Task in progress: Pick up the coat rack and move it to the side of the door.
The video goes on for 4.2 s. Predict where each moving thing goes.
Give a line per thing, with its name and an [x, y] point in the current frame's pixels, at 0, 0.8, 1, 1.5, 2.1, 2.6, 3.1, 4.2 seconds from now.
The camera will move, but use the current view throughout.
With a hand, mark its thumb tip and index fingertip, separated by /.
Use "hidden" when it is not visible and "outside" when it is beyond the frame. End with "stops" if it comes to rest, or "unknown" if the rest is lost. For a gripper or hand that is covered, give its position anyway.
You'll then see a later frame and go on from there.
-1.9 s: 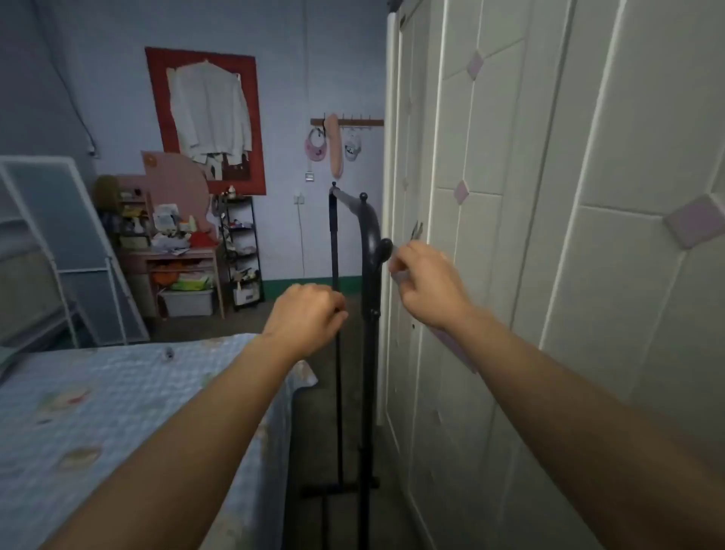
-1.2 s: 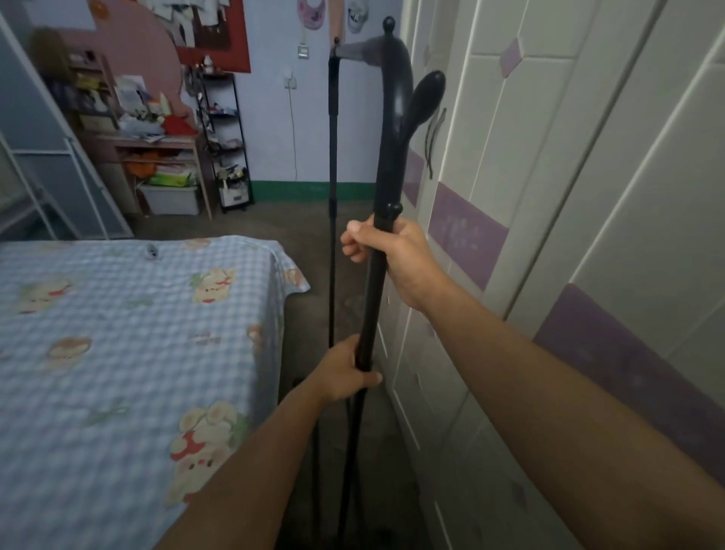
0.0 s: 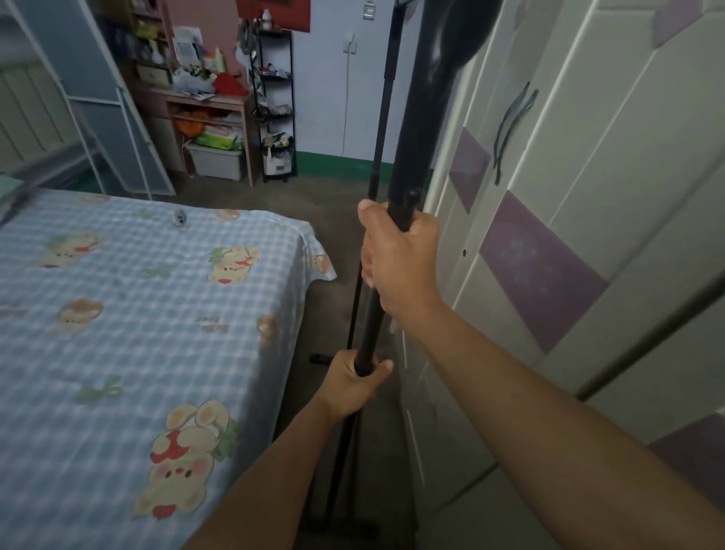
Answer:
black metal coat rack: [369, 327] [352, 231] [353, 211] [355, 176] [352, 147] [363, 131] [371, 120] [390, 103]
left hand: [389, 362]/[372, 387] [370, 275]/[358, 286] [370, 254]/[359, 264] [368, 217]/[360, 224] [364, 187]/[356, 192] [373, 168]/[364, 174] [379, 153]/[371, 155] [397, 132]/[390, 137]
right hand: [361, 208]/[376, 241] [347, 140]/[352, 158] [350, 127]/[355, 142] [351, 106]/[358, 117] [350, 89]/[355, 94] [363, 80]/[368, 85] [372, 74]/[376, 78] [396, 64]/[395, 68]

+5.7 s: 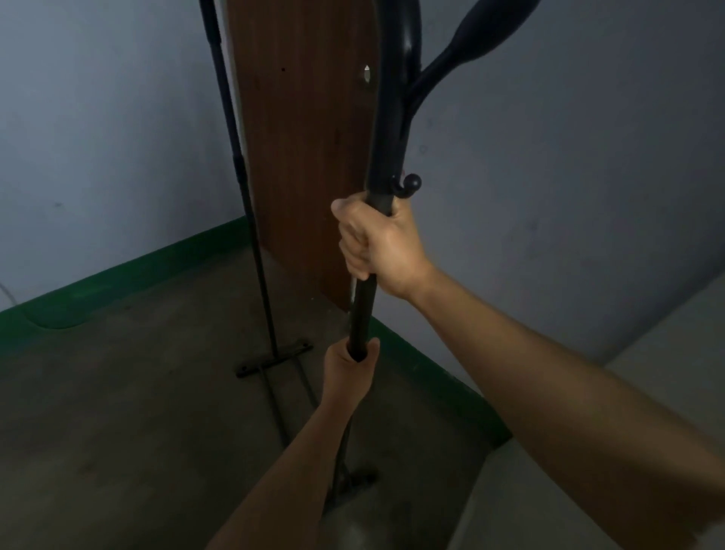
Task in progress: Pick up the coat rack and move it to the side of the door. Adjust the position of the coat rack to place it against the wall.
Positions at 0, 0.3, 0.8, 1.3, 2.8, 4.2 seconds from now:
black metal coat rack: [361, 312] [388, 289] [411, 275] [411, 278] [208, 146] [229, 144]
left hand: [376, 340]/[368, 357] [394, 317]/[392, 331] [415, 304]/[413, 315] [424, 338]/[412, 319] [209, 174]/[222, 166] [234, 177]/[232, 174]
right hand: [336, 207]/[367, 237] [370, 191]/[403, 211] [399, 182]/[422, 202] [410, 178]/[414, 196] [217, 126]/[237, 118] [246, 111]/[228, 116]

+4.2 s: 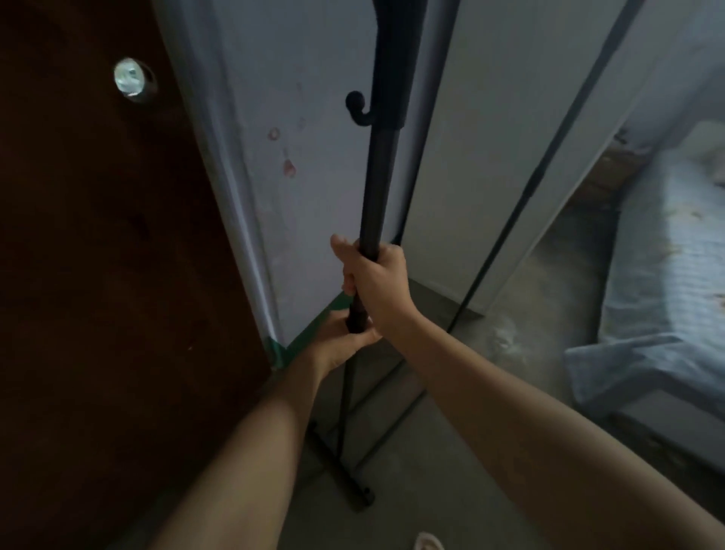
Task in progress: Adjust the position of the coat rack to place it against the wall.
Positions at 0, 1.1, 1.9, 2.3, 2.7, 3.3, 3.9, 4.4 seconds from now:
black metal coat rack: [358, 311] [455, 384] [594, 434] [631, 422] [648, 380] [614, 314] [567, 259] [555, 246]
left hand: [383, 328]/[380, 330] [444, 380]/[453, 389] [562, 425]/[576, 442] [590, 411]/[600, 422] [602, 375]/[601, 384] [575, 320]/[587, 330] [537, 275]/[551, 282] [527, 262]/[533, 275]
right hand: [333, 240]/[353, 269] [437, 308]/[469, 344] [590, 366]/[642, 414] [633, 359]/[701, 403] [659, 327]/[724, 359] [616, 264]/[664, 282] [564, 211]/[601, 223] [560, 218]/[585, 218]

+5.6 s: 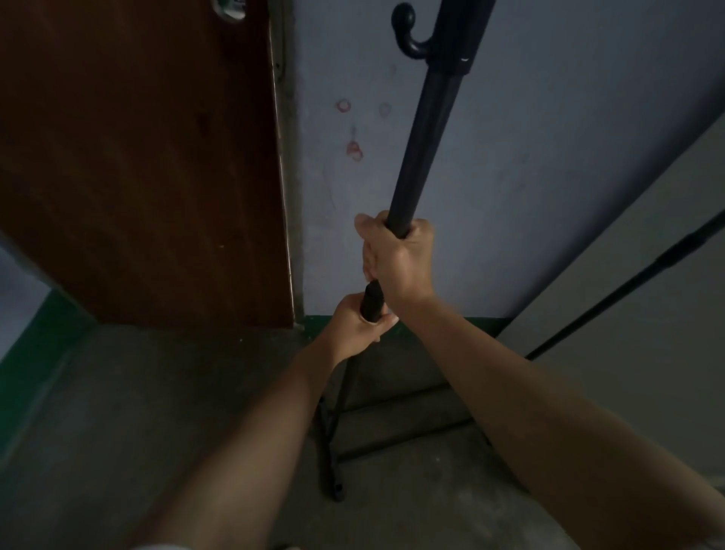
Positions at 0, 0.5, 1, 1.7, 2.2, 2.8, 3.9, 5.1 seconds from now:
black metal coat rack: [373, 299] [357, 305] [355, 268] [350, 219] [351, 205] [352, 205] [689, 243] [653, 221]
left hand: [393, 318]/[384, 324] [377, 331]/[366, 343] [368, 296]/[365, 303] [360, 245]/[356, 255] [362, 232]/[359, 240] [374, 242]/[335, 217] [688, 269]/[666, 239] [628, 247]/[622, 239]
right hand: [357, 224]/[378, 250] [331, 231]/[360, 260] [335, 191]/[359, 210] [331, 139]/[350, 149] [334, 129]/[354, 138] [337, 124]/[350, 119] outside [676, 162]/[693, 177]

